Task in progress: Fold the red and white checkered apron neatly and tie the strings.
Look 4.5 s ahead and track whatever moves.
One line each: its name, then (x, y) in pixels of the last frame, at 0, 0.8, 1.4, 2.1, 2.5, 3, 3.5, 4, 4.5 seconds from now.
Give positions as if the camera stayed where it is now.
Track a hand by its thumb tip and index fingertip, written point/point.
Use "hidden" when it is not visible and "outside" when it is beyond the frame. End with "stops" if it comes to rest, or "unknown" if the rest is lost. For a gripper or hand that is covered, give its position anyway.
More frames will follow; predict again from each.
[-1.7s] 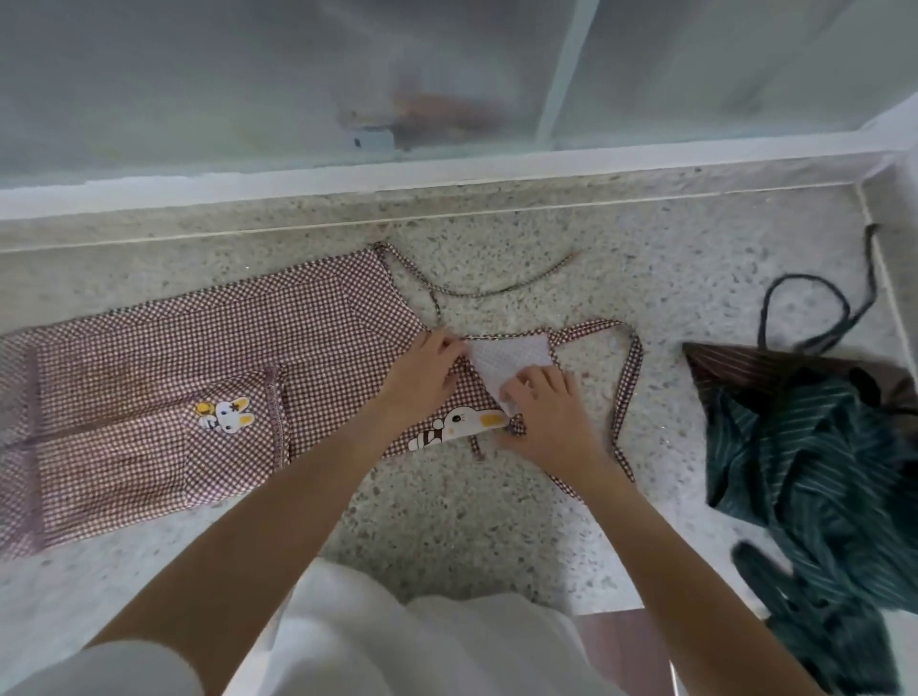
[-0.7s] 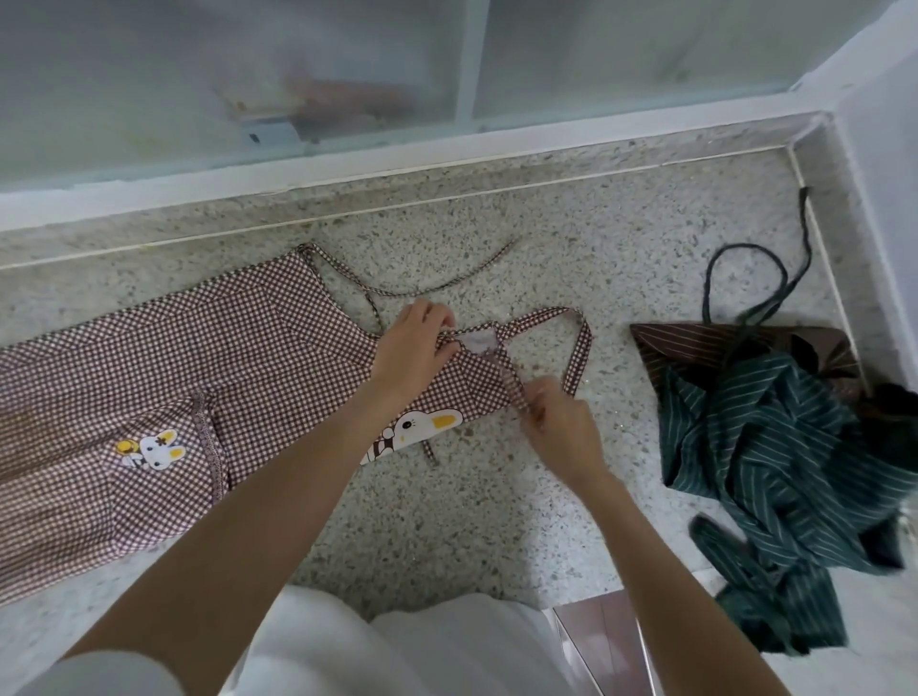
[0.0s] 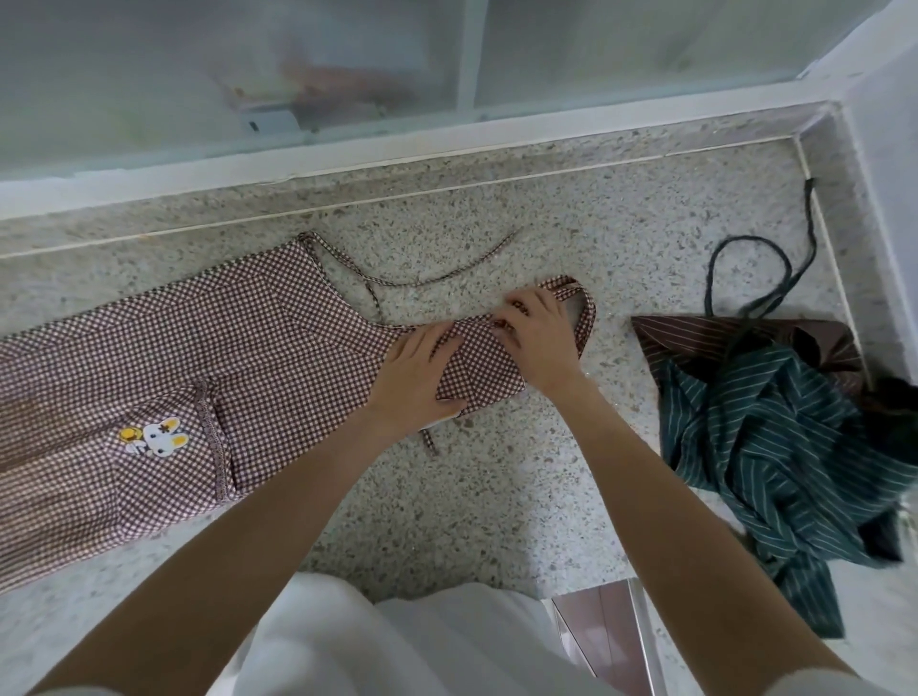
red and white checkered apron: (222, 385) (237, 396) (206, 438) (181, 388) (203, 379) (172, 383) (182, 385) (201, 400) (193, 400)
left hand: (468, 399)/(457, 338) (176, 559)/(165, 512) (57, 581)/(62, 568) outside outside (56, 407)/(65, 383) (212, 422)/(212, 396) (192, 460)/(189, 440) (246, 437)/(250, 427)
right hand: (496, 329)/(499, 321) (274, 522)/(249, 495) (285, 534)/(258, 514) (181, 330)/(196, 324) (210, 316)/(228, 310) (212, 356)/(220, 330) (393, 479)/(406, 458) (463, 312)/(487, 290) (471, 335)/(464, 297)

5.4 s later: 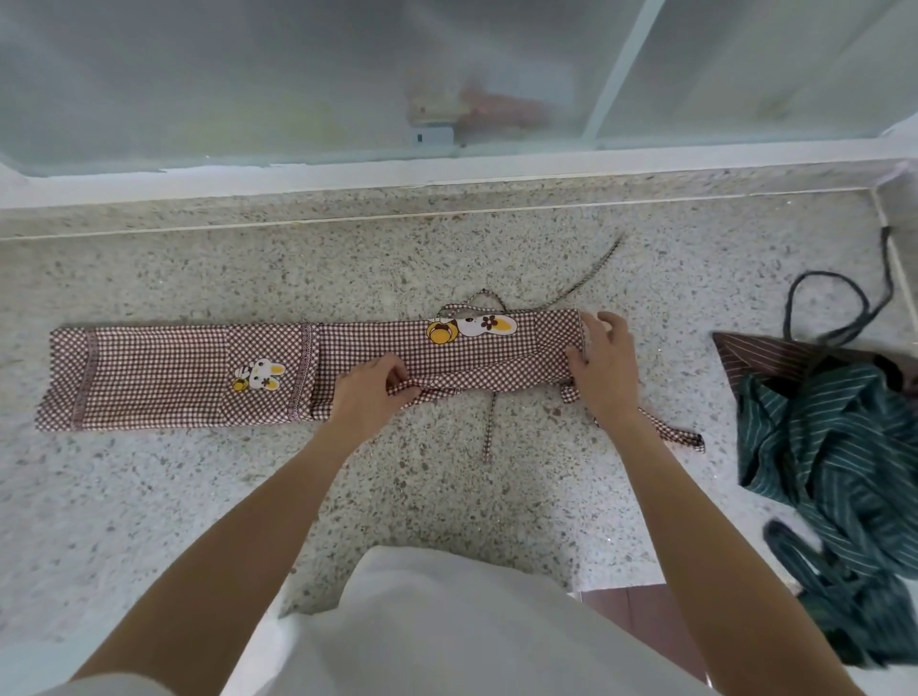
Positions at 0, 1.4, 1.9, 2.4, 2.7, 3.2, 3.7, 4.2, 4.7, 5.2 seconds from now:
red and white checkered apron: (327, 370) (321, 373) (317, 374) (317, 374) (307, 376) (277, 387) (400, 353) (426, 369) (423, 367) (461, 383)
left hand: (419, 388)/(404, 380) (447, 420)/(451, 383) (415, 393)/(421, 377) (122, 429)/(115, 404) (85, 421)/(51, 396) (32, 389)/(27, 384) (393, 388)/(396, 373) (310, 431)/(268, 388) (293, 409)/(262, 388) (323, 438)/(334, 413)
right hand: (573, 348)/(585, 317) (552, 395)/(554, 375) (535, 424)/(519, 386) (235, 442)/(229, 405) (261, 468)/(271, 422) (262, 469)/(290, 437) (418, 442)/(424, 417) (430, 378)/(463, 365) (422, 373)/(445, 368) (554, 403)/(582, 387)

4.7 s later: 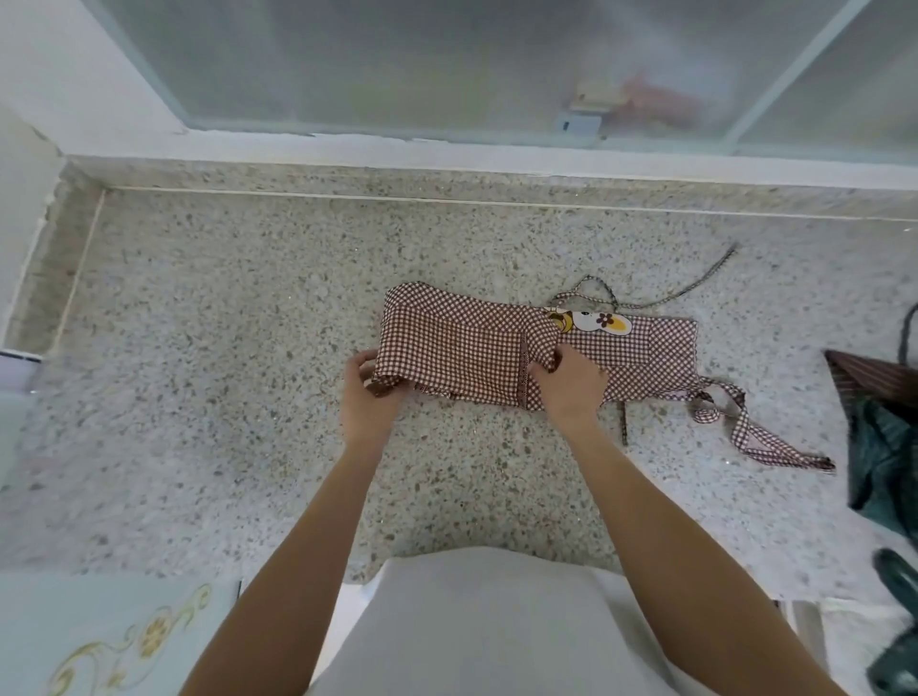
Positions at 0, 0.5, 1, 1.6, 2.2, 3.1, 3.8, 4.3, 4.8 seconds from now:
red and white checkered apron: (525, 353) (554, 375) (561, 373) (564, 381) (592, 394) (615, 344) (619, 349) (618, 347) (625, 363)
left hand: (410, 375)/(380, 351) (427, 409)/(441, 386) (467, 412)/(464, 399) (460, 345)/(460, 332) (492, 486)/(512, 470) (621, 292)/(628, 286) (653, 267)/(656, 261) (571, 397)/(599, 346) (580, 403)/(591, 360)
right hand: (532, 357)/(552, 355) (663, 401)/(692, 388) (696, 387)/(709, 367) (701, 365)/(702, 359) (628, 455)/(638, 423) (648, 409)/(645, 413) (667, 400)/(677, 394) (648, 428)/(646, 405) (690, 396)/(676, 400)

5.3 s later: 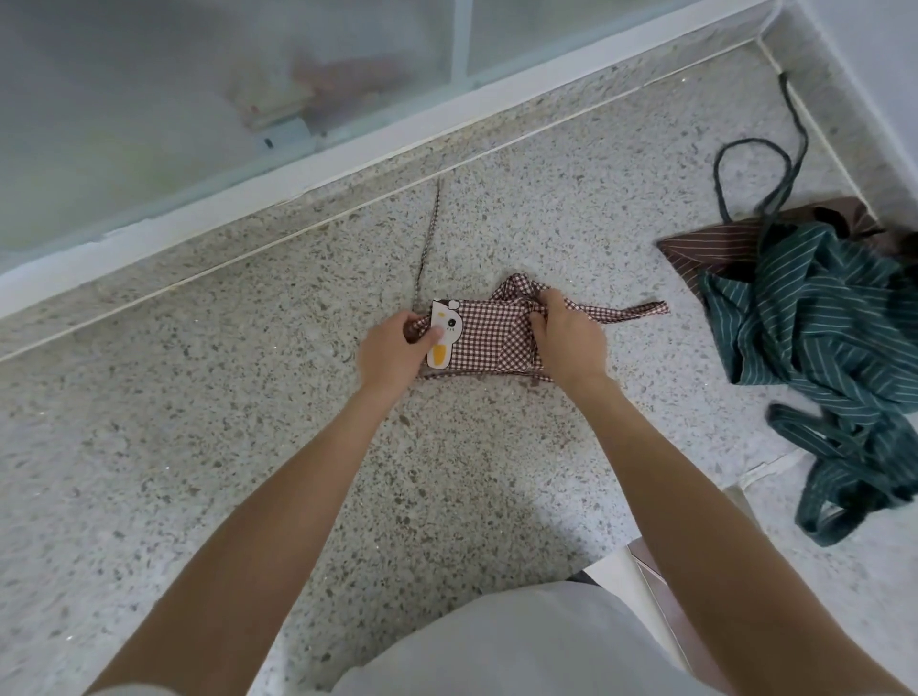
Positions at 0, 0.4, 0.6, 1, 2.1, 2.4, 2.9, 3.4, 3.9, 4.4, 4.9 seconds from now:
red and white checkered apron: (485, 339) (488, 379) (496, 396) (471, 413) (459, 411) (485, 432) (471, 392) (530, 370) (487, 457) (500, 371) (510, 333)
left hand: (440, 322)/(419, 319) (394, 353)/(390, 344) (366, 365)/(361, 333) (439, 421)/(422, 383) (454, 438)/(425, 395) (469, 457)/(461, 432) (394, 401)/(418, 385) (452, 476)/(459, 462) (422, 451)/(432, 434) (503, 458)/(501, 418) (489, 434)/(509, 420)
right hand: (537, 307)/(547, 296) (536, 372)/(550, 356) (547, 393)/(565, 391) (524, 432)/(534, 430) (490, 427)/(473, 382) (505, 442)/(509, 419) (495, 401)/(497, 403) (556, 371)/(577, 381) (529, 490)/(497, 455) (536, 390)/(515, 368) (545, 366)/(538, 343)

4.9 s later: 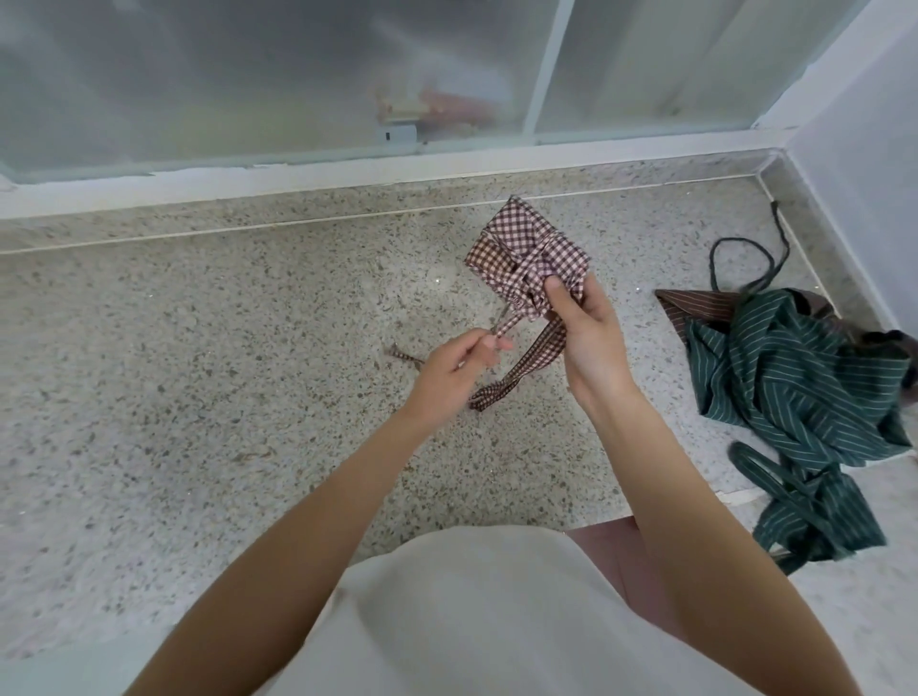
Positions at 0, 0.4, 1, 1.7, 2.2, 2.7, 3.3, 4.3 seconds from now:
red and white checkered apron: (526, 258) (515, 360) (431, 301) (454, 296) (466, 298) (449, 311) (433, 328) (432, 322)
left hand: (492, 342)/(509, 339) (422, 322)/(423, 333) (406, 316)/(406, 308) (446, 317)/(450, 300) (416, 341)/(411, 339) (406, 288)/(402, 291) (418, 326)/(421, 310) (407, 306)/(403, 318)
right hand: (546, 281)/(545, 267) (539, 352)/(524, 339) (449, 311)/(443, 305) (465, 295)/(456, 285) (457, 323)/(451, 319) (425, 317)/(427, 323) (432, 312)/(424, 307) (428, 321)/(426, 320)

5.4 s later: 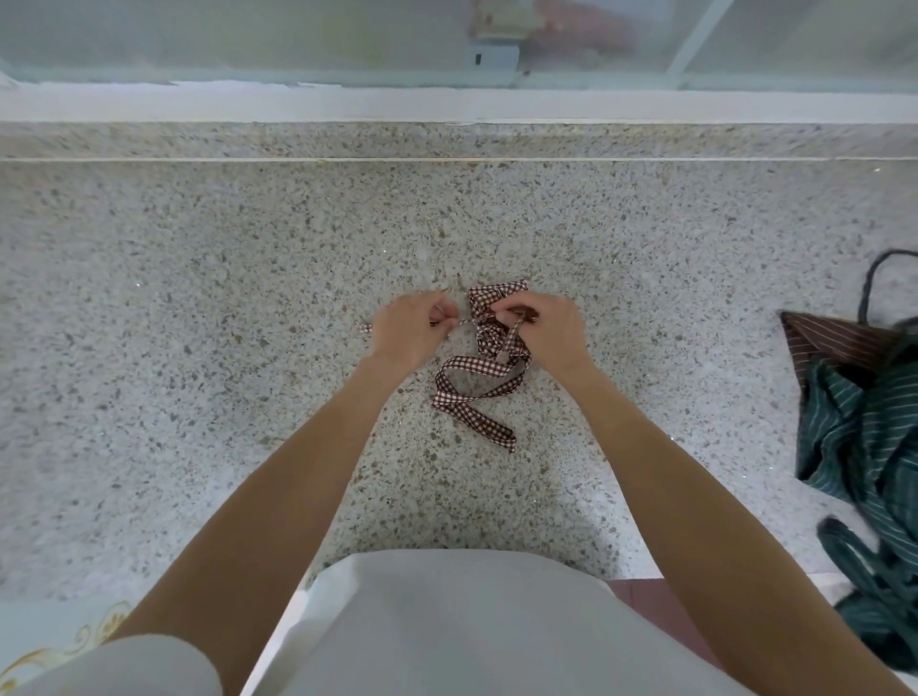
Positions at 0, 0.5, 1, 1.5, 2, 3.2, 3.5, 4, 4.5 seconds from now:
red and white checkered apron: (496, 319) (476, 328) (475, 320) (475, 325) (468, 325) (464, 316) (462, 318) (476, 330) (477, 342)
left hand: (457, 318)/(457, 315) (461, 335)/(463, 334) (471, 303)/(464, 294) (458, 323)/(450, 307) (450, 316)/(450, 310) (430, 322)/(430, 317) (426, 326)/(428, 321) (444, 374)/(449, 353) (481, 452)/(484, 420)
right hand: (501, 314)/(495, 306) (467, 314)/(469, 301) (456, 320)/(460, 316) (451, 311)/(452, 321) (456, 322)/(469, 297) (481, 339)/(484, 338) (485, 344)/(491, 340) (527, 386)/(523, 371) (558, 446)/(557, 438)

